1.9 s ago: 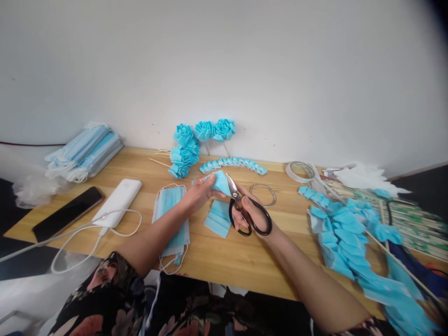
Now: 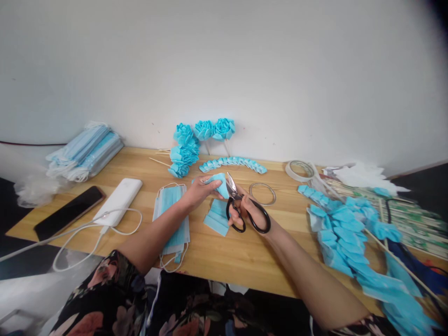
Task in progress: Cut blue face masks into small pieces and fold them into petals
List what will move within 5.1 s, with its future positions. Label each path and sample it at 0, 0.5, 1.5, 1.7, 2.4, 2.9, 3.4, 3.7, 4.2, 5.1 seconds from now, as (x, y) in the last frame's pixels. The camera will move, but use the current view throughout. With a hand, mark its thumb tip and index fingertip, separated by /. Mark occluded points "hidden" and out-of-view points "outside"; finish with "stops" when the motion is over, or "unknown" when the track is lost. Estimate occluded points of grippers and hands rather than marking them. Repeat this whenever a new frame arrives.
black-handled scissors: (242, 205) (242, 205) (242, 204) (243, 206) (245, 206) (251, 190) (248, 194) (252, 192) (255, 191) (248, 204)
small blue mask piece: (219, 184) (219, 183) (219, 182) (218, 181) (214, 180) (222, 186) (227, 192) (234, 193) (232, 191) (217, 184)
left hand: (222, 182)/(224, 187) (222, 180)/(224, 183) (219, 180)/(223, 183) (217, 177)/(221, 182) (209, 169)/(219, 181) (224, 186)/(226, 176) (230, 194)/(233, 180) (231, 186)/(230, 186) (229, 186)/(224, 186) (212, 170)/(211, 171)
right hand: (243, 197)/(224, 182) (240, 196)/(223, 182) (249, 195)/(224, 186) (246, 197)/(223, 187) (247, 198)/(224, 186) (235, 193)/(241, 170) (234, 199)/(235, 175) (238, 193)/(241, 173) (240, 192)/(243, 173) (243, 192)/(228, 200)

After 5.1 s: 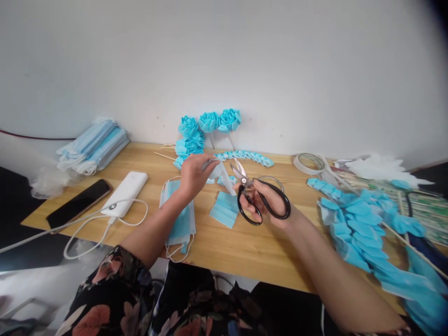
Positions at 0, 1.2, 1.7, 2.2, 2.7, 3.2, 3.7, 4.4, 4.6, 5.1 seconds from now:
black-handled scissors: (255, 193) (253, 193) (249, 197) (248, 198) (248, 198) (284, 179) (282, 209) (280, 241) stops
small blue mask piece: (223, 175) (231, 167) (226, 183) (224, 184) (223, 185) (218, 178) (236, 173) (245, 178) stops
pleated blue mask piece: (225, 210) (225, 210) (225, 210) (225, 210) (225, 210) (225, 210) (225, 210) (225, 210) (225, 210) (227, 200)
left hand: (218, 161)/(217, 162) (219, 165)/(223, 162) (231, 176)/(232, 171) (230, 175)/(226, 178) (228, 174)/(226, 176) (222, 164)/(215, 172) (243, 160)/(236, 168) (253, 164)/(252, 154) (242, 167)/(244, 162) (231, 195)/(233, 173)
right hand: (251, 180)/(235, 190) (248, 181)/(232, 187) (242, 191)/(229, 192) (242, 190)/(227, 191) (238, 191)/(225, 193) (302, 161)/(261, 166) unknown

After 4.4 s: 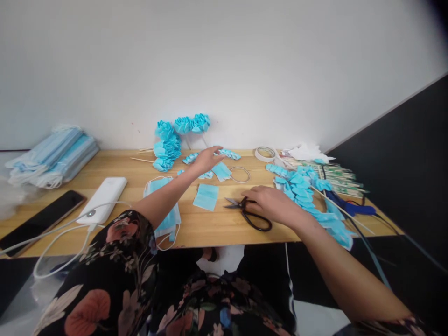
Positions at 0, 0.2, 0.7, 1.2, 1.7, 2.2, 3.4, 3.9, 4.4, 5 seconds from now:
black-handled scissors: (251, 211) (239, 195) stops
pleated blue mask piece: (206, 197) (206, 197) (207, 187) (217, 181) (216, 172) (207, 178) (212, 179) (213, 180) (214, 181) (211, 177)
left hand: (224, 156)/(223, 149) (216, 160)/(217, 156) (210, 181)/(210, 165) (214, 183)/(211, 184) (204, 173)/(206, 176) (204, 167)/(201, 161) (209, 173)/(211, 165) (213, 180)/(213, 169) (212, 178)/(211, 183) (213, 183)/(211, 184)
right hand: (247, 204)/(241, 198) (228, 188)/(225, 188) (212, 180)/(216, 181) (228, 174)/(226, 161) (227, 170)/(230, 171) (212, 194)/(207, 199) (215, 176)/(212, 175) (216, 176)/(217, 179) (214, 178)/(214, 178) (217, 175)/(217, 177)

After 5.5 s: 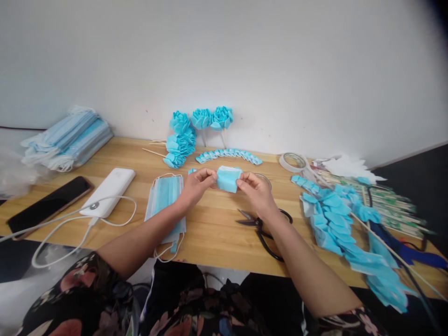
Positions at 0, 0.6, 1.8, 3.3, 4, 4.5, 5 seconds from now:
pleated blue mask piece: (228, 179) (222, 185) (228, 190) (226, 184) (227, 192) (227, 183) (225, 183)
left hand: (220, 175)/(216, 179) (219, 174)/(214, 179) (229, 196)/(222, 200) (225, 180)/(221, 185) (229, 189)/(226, 191) (228, 185)/(228, 189) (224, 181)/(222, 187)
right hand: (237, 181)/(238, 183) (228, 193)/(233, 196) (227, 193)/(223, 177) (231, 190)/(228, 171) (230, 185)/(231, 189) (227, 192)/(228, 172) (236, 186)/(232, 172)

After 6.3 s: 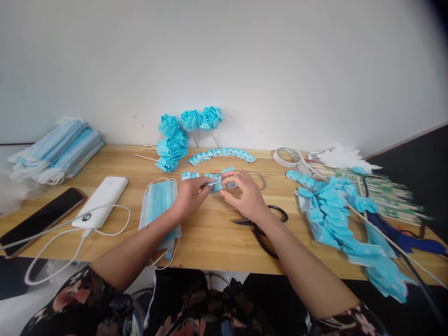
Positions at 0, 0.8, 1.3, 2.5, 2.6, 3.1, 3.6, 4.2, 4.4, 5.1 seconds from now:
pleated blue mask piece: (216, 185) (218, 189) (216, 186) (193, 168) (192, 168) (196, 169) (200, 170) (212, 179) (212, 179) (203, 172)
left hand: (211, 185)/(217, 185) (211, 188)/(221, 187) (215, 182)/(212, 189) (192, 165)/(194, 164) (191, 164)/(193, 164) (195, 166)/(196, 167) (200, 169)/(201, 170) (211, 178)/(212, 179) (210, 176)/(213, 179) (206, 173)/(204, 172)
right hand: (223, 190)/(222, 186) (220, 195)/(218, 194) (223, 189)/(223, 168) (216, 219)/(213, 216) (182, 272)/(176, 264) (174, 311)/(163, 294) (173, 301)/(172, 257) (212, 186)/(217, 175) (219, 180)/(222, 187) (253, 217)/(246, 211)

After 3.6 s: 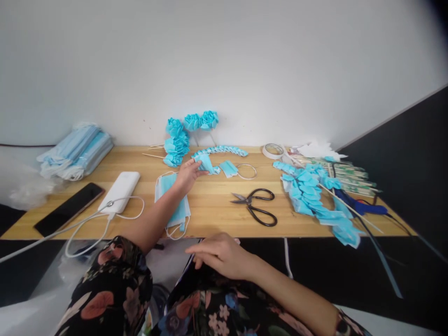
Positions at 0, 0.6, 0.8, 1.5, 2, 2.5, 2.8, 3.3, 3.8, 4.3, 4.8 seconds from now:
black-handled scissors: (255, 204) (255, 204) (255, 204) (253, 207) (251, 204) (231, 194) stops
pleated blue mask piece: (203, 161) (213, 168) (213, 168) (206, 163) (201, 161) (203, 163) (204, 165) (205, 166) (208, 168) stops
left hand: (203, 161)/(204, 162) (213, 166)/(213, 168) (212, 165)/(214, 168) (208, 163)/(206, 163) (203, 162)/(200, 161) (204, 165)/(200, 165) (205, 165)/(203, 164) (207, 166)/(205, 167) (212, 168)/(212, 169) stops
right hand: (191, 253)/(188, 224) (213, 173)/(217, 166) (219, 168)/(222, 174) (247, 195)/(241, 192) (256, 210)/(246, 190) (225, 182)/(215, 187) (223, 185)/(213, 188) (224, 184)/(214, 189) (223, 183)/(215, 188) (227, 180)/(216, 186) (228, 182)/(217, 189)

